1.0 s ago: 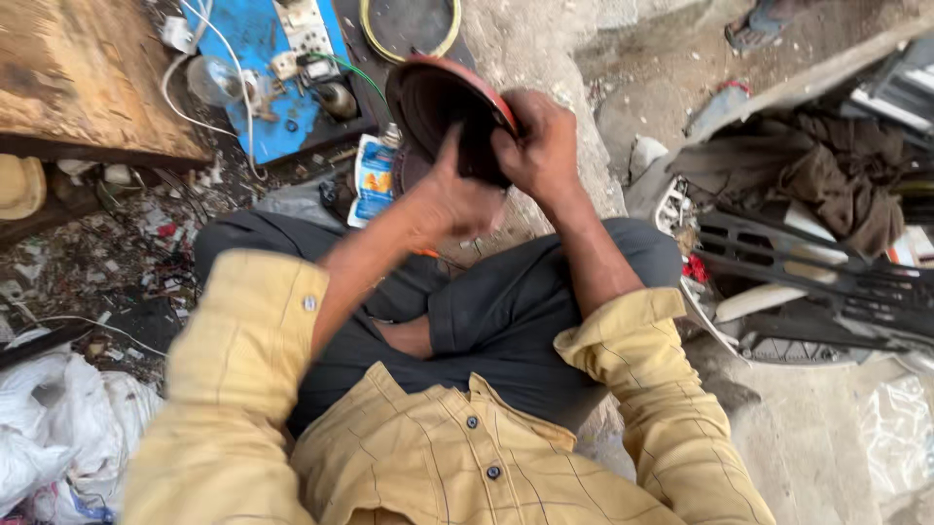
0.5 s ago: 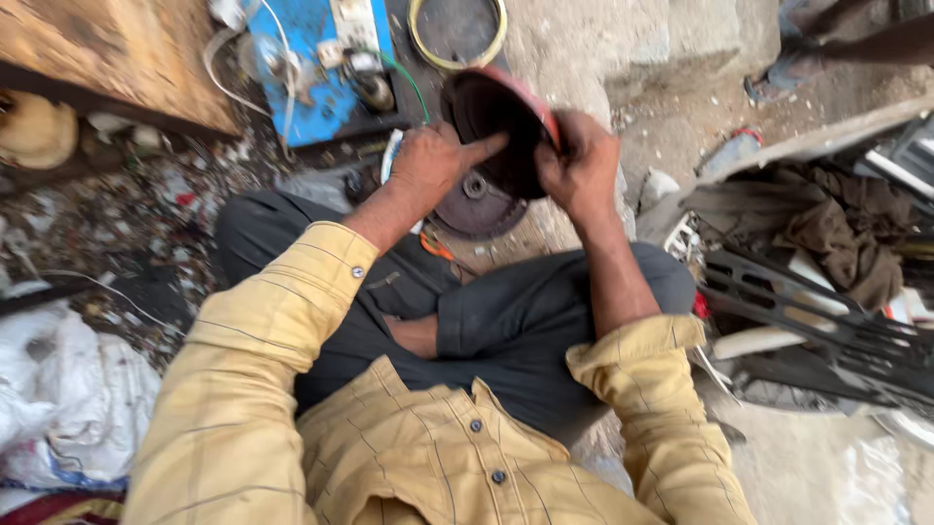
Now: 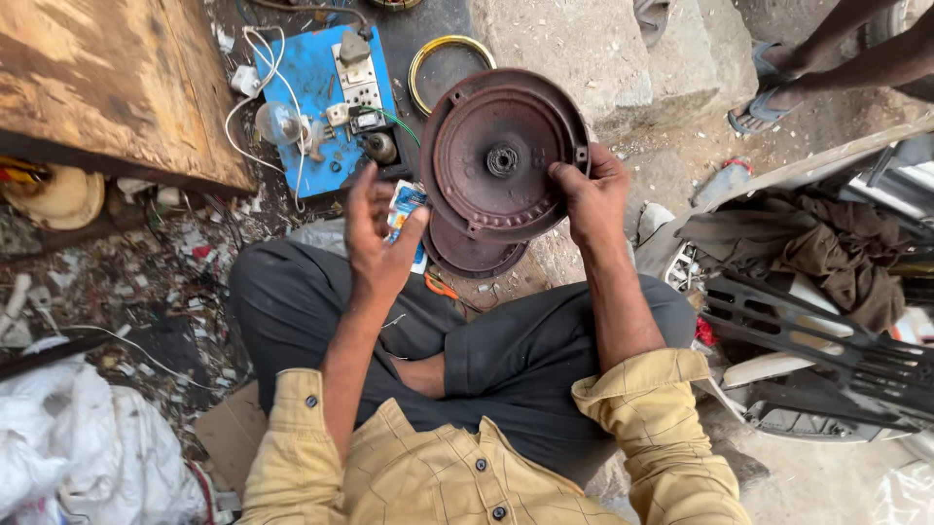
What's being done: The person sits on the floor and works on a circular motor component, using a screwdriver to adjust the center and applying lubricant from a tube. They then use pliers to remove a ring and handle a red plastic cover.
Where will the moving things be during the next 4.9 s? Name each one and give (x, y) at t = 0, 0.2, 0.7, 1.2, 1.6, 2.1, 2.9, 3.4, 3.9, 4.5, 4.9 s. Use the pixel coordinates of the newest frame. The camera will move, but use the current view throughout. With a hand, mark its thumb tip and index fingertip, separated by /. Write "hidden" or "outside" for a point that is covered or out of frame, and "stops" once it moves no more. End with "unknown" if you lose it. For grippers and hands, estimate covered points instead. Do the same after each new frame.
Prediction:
red round fan motor cover: (504, 156) (492, 159) (530, 199) (516, 206) (518, 214) (535, 204) (547, 196) (552, 195) (504, 215) (282, 100) (305, 40)
left hand: (425, 216)/(376, 169) (441, 174)/(392, 127) (495, 162)/(489, 116) (493, 236)/(508, 215) (519, 242)/(523, 236) (534, 219)/(523, 213) (547, 221)/(542, 212) (537, 226)/(533, 219) (538, 264)/(541, 249) (292, 256)/(396, 146) (260, 273)/(410, 90)
right hand: (555, 166)/(557, 154) (551, 170)/(554, 147) (559, 180)/(517, 170) (567, 174)/(517, 165) (569, 182)/(509, 175) (597, 188)/(538, 156) (603, 179)/(550, 156) (620, 181)/(569, 146) (523, 213)/(512, 142) (488, 174)/(482, 133) (564, 198)/(583, 170)

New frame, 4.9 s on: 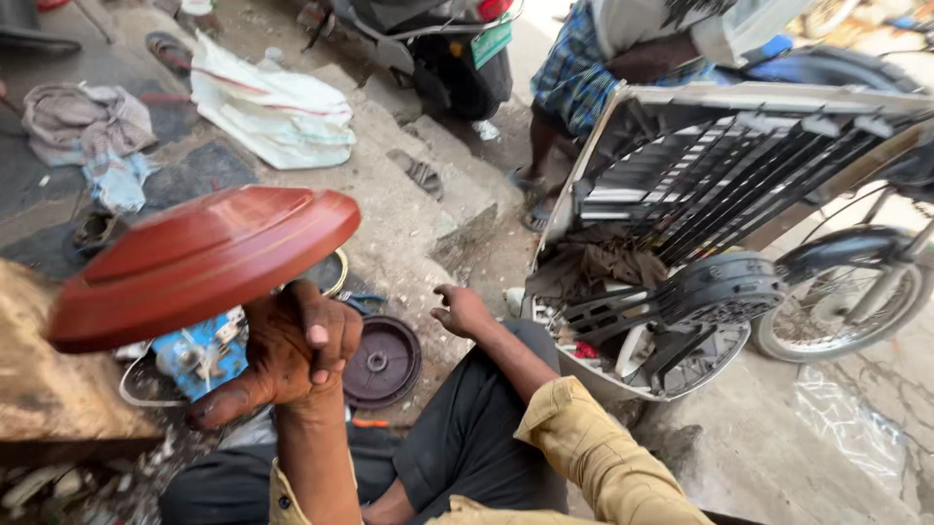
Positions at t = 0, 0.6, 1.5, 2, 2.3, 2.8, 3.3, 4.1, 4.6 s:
red round fan motor cover: (204, 267) (306, 273) (179, 350) (160, 345) (177, 367) (195, 386) (351, 372) (383, 342) (391, 323)
left hand: (208, 417)/(271, 268) (356, 356)/(378, 282) (324, 379)/(308, 341) (323, 384)/(293, 350) (338, 390)/(304, 355) (348, 395)/(312, 355) (394, 409)/(385, 356) (408, 412)/(385, 340) (387, 397)/(399, 313)
right hand: (429, 315)/(431, 290) (359, 259)/(361, 199) (184, 458)/(66, 473) (412, 334)/(408, 299) (408, 282)/(432, 231) (408, 251)/(411, 119) (380, 340)/(309, 345) (400, 306)/(358, 326) (407, 277)/(368, 288)

